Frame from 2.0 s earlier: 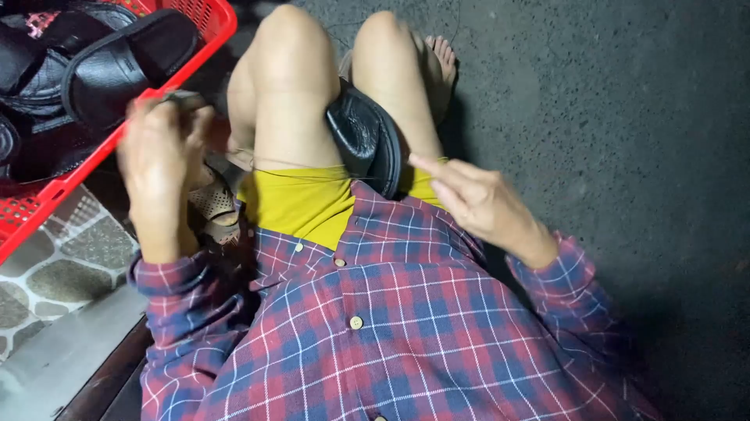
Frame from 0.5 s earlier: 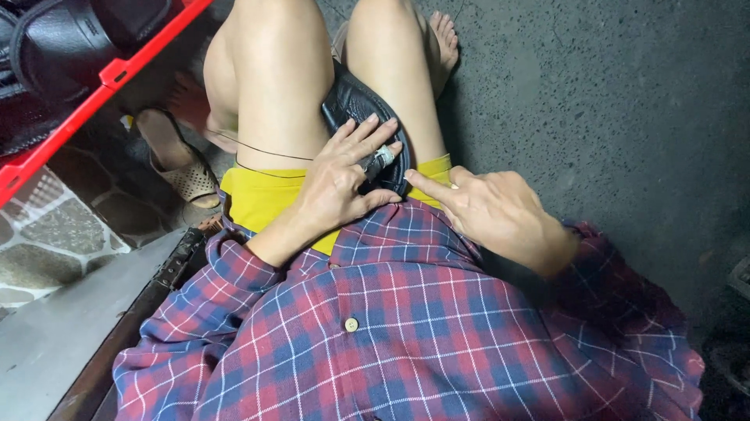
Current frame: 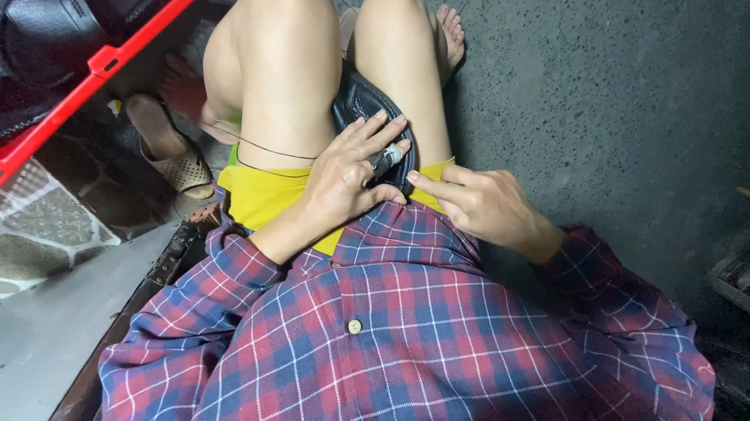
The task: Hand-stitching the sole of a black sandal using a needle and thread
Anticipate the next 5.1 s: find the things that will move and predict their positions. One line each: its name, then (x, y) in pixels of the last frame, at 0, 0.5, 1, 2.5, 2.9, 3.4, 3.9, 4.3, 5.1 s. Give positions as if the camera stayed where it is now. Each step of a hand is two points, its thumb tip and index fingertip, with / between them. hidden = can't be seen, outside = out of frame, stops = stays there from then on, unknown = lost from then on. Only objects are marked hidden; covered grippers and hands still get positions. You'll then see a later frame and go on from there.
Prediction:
black leather sandal: (373, 120) (365, 132) (376, 155) (373, 149) (373, 152) (374, 153) (376, 156) (379, 160) (384, 133)
wooden-handled stitching awl: (434, 187) (420, 200) (430, 212) (453, 221) (452, 223) (431, 243) (416, 221) (707, 172) (445, 190)
black thread: (272, 151) (269, 157) (271, 186) (288, 171) (294, 174) (287, 174) (291, 171) (276, 173) (259, 160)
left hand: (402, 201)/(403, 154) (378, 213)/(360, 195) (391, 225)/(392, 222) (382, 219)/(378, 205) (368, 228)/(378, 227) (396, 217)/(394, 222) (385, 207)/(384, 210) (372, 192)/(374, 187) (362, 127)/(370, 135)
right hand: (441, 193)/(410, 180) (417, 209)/(399, 194) (423, 213)/(406, 204) (414, 223)/(424, 210) (419, 228)/(420, 224) (399, 245)/(396, 234) (416, 222)/(403, 212) outside/(721, 149) (411, 206)/(410, 200)

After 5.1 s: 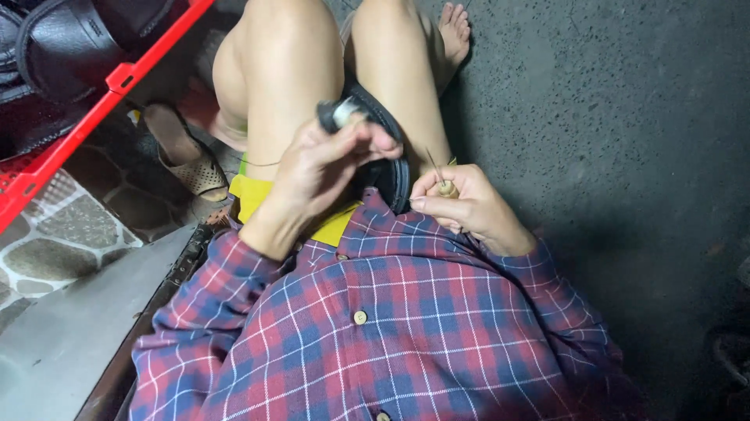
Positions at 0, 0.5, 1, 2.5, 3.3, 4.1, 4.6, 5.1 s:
black leather sandal: (384, 134) (384, 134) (384, 134) (370, 121) (373, 132) (372, 135) (377, 127) (373, 136)
wooden-handled stitching awl: (446, 188) (441, 178) (466, 196) (433, 186) (435, 191) (433, 194) (443, 192) (473, 206)
black thread: (265, 164) (286, 104) (290, 120) (284, 144) (277, 154) (277, 181) (279, 175) (306, 176)
left hand: (359, 129)/(368, 137) (402, 46)/(406, 66) (391, 216)/(404, 212) (406, 205)/(408, 152) (359, 202)/(353, 201) (391, 200)/(388, 199) (392, 199)/(391, 172) (384, 207)/(382, 198)
right hand: (413, 205)/(412, 199) (406, 190)/(411, 192) (438, 199)/(431, 202) (440, 192)/(412, 180) (436, 200)/(419, 191) (436, 202)/(414, 192) (450, 204)/(422, 191) (445, 213)/(447, 193)

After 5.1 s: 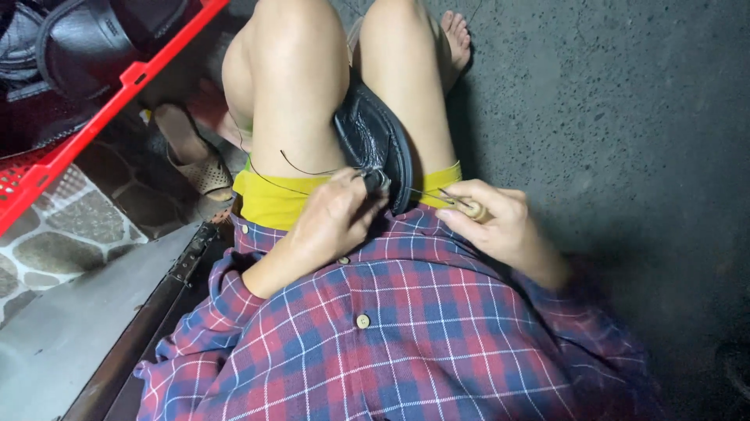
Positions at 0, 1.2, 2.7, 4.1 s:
black leather sandal: (374, 136) (373, 141) (375, 133) (376, 119)
wooden-handled stitching awl: (471, 208) (632, 161) (448, 174) (437, 179)
black thread: (307, 174) (292, 170) (432, 149) (282, 146)
left hand: (383, 207)/(381, 198) (378, 183)/(384, 173) (376, 60)/(383, 90) (405, 205)/(404, 142)
right hand: (444, 215)/(446, 194) (673, 111)/(646, 104) (414, 195)/(419, 191) (456, 187)/(416, 174)

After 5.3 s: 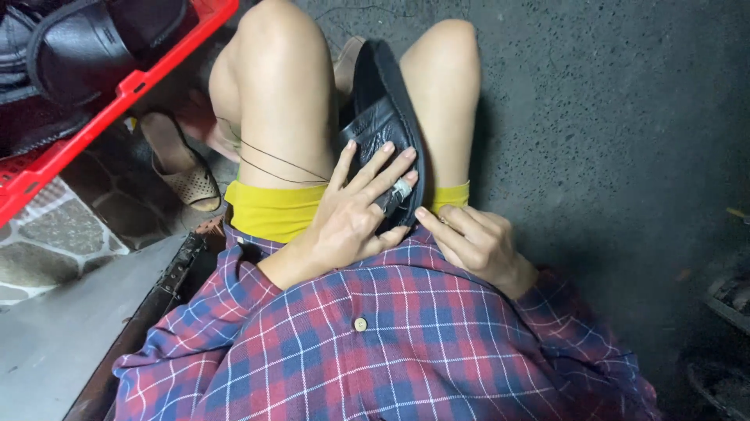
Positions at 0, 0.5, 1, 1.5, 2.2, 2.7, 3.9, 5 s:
black leather sandal: (382, 129) (383, 107) (388, 124) (388, 112) (384, 117) (388, 118) (391, 123) (400, 134)
wooden-handled stitching awl: (438, 220) (431, 190) (431, 192) (432, 192) (456, 203) (446, 210) (417, 206) (439, 184)
black thread: (284, 163) (285, 151) (292, 184) (283, 178) (305, 161) (307, 158) (302, 159) (434, 163)
left hand: (407, 229)/(418, 176) (371, 192)/(365, 193) (394, 207)/(393, 208) (389, 193)/(385, 166) (365, 196)/(361, 197) (392, 199)/(383, 193) (391, 189)/(384, 185) (373, 164)/(377, 173)
right hand: (432, 225)/(416, 214) (426, 194)/(412, 183) (424, 193)/(409, 183) (430, 197)/(410, 183) (428, 199)/(433, 189) (413, 206)/(417, 201) (416, 208)/(402, 198) (408, 190)/(407, 184)

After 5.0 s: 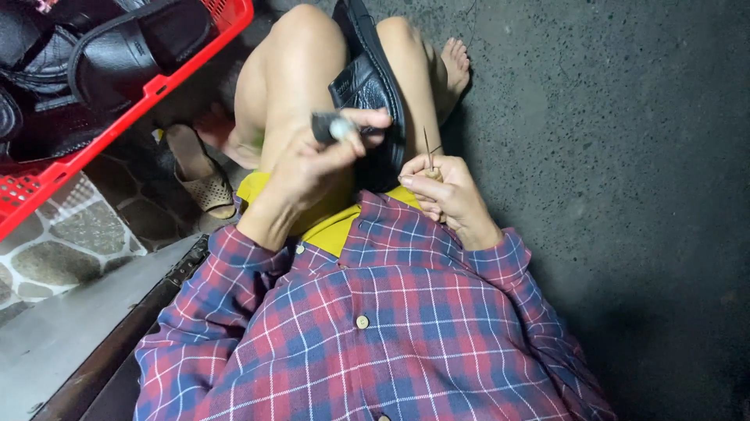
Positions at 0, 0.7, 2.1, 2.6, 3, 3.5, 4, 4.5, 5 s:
black leather sandal: (369, 89) (369, 89) (371, 83) (369, 78) (359, 81) (367, 103) (371, 100) (370, 94) (371, 106)
wooden-handled stitching awl: (434, 174) (433, 161) (428, 171) (424, 168) (414, 167) (416, 188) (422, 187) (456, 197) (445, 202)
black thread: (428, 152) (295, 93) (283, 121) (283, 121) (283, 121) (265, 161) (281, 173) (293, 174) (291, 171)
left hand: (359, 142)/(364, 153) (423, 5)/(420, 31) (393, 185)/(396, 133) (394, 181)/(396, 133) (387, 183)/(390, 136) (336, 201)/(331, 198) (360, 192)/(358, 189) (379, 184)/(378, 172) (364, 192)/(359, 200)
right hand: (402, 180)/(402, 175) (404, 165)/(409, 168) (432, 181)/(404, 159) (429, 179)/(403, 161) (409, 174)/(394, 164) (407, 196)/(393, 183) (413, 192)/(400, 182) (475, 213)/(444, 191) (412, 201)/(414, 194)

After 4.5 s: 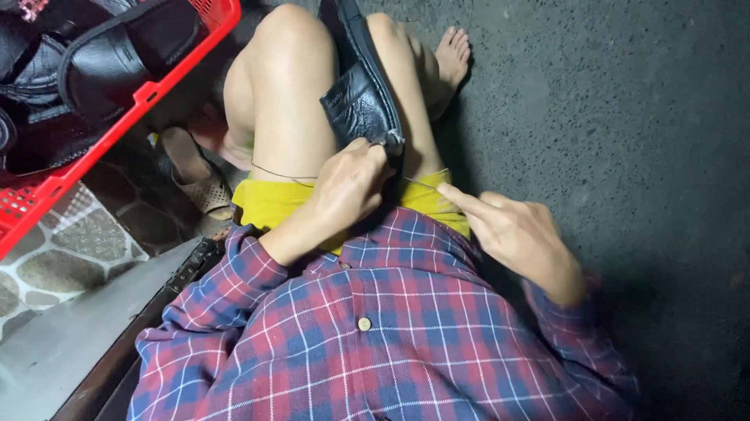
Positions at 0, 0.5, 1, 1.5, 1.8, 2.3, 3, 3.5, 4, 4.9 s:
black leather sandal: (362, 94) (364, 104) (364, 102) (362, 106) (362, 106) (363, 104) (355, 112) (355, 112) (355, 112) (354, 94)
wooden-handled stitching awl: (455, 195) (444, 200) (431, 209) (409, 197) (452, 202) (462, 176) (434, 173) (429, 167) (455, 173) (425, 177)
black thread: (288, 177) (286, 173) (285, 183) (277, 184) (280, 188) (413, 173) (399, 160) (411, 153) (366, 187) (280, 134)
left hand: (377, 183)/(375, 171) (361, 192)/(357, 200) (387, 191)/(379, 201) (369, 184)/(370, 188) (358, 181)/(356, 184) (368, 188)/(359, 186) (371, 96)/(363, 116) (398, 8)/(393, 38) (326, 131)/(334, 150) (388, 192)/(393, 145)
right hand: (475, 211)/(442, 189) (411, 199)/(413, 193) (399, 206)/(398, 201) (411, 201)/(399, 191) (447, 197)/(429, 181) (433, 173)/(440, 141) (398, 177)/(405, 182) (396, 169)/(403, 175) (447, 181)/(429, 153) (436, 185)/(403, 165)

